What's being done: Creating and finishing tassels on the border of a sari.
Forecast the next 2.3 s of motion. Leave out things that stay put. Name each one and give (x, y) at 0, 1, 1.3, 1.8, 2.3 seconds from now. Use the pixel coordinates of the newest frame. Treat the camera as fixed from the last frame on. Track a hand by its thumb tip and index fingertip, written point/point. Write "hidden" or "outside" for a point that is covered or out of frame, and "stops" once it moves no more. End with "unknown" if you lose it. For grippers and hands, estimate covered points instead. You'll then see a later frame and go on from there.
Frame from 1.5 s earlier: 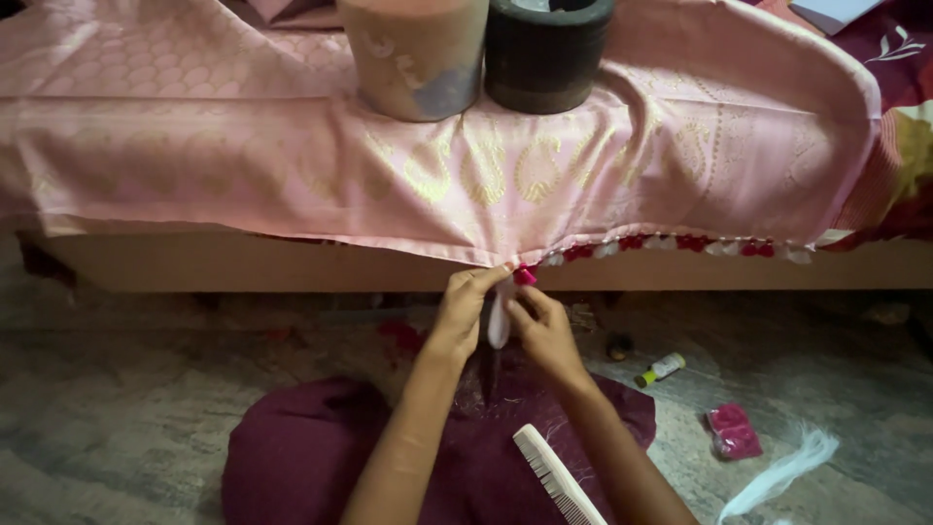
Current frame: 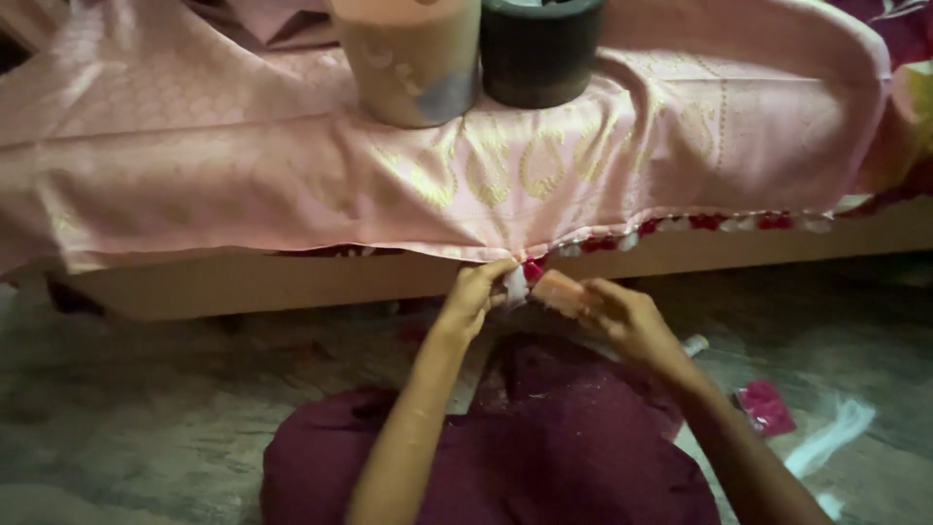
pale peach comb: (577, 300) (556, 484) stops
left hand: (510, 260)/(518, 267) (514, 274)/(522, 272) stops
right hand: (585, 315)/(576, 291) (562, 406)/(545, 396) (527, 275)/(518, 270) (517, 282)/(500, 288) (547, 286)/(554, 268)

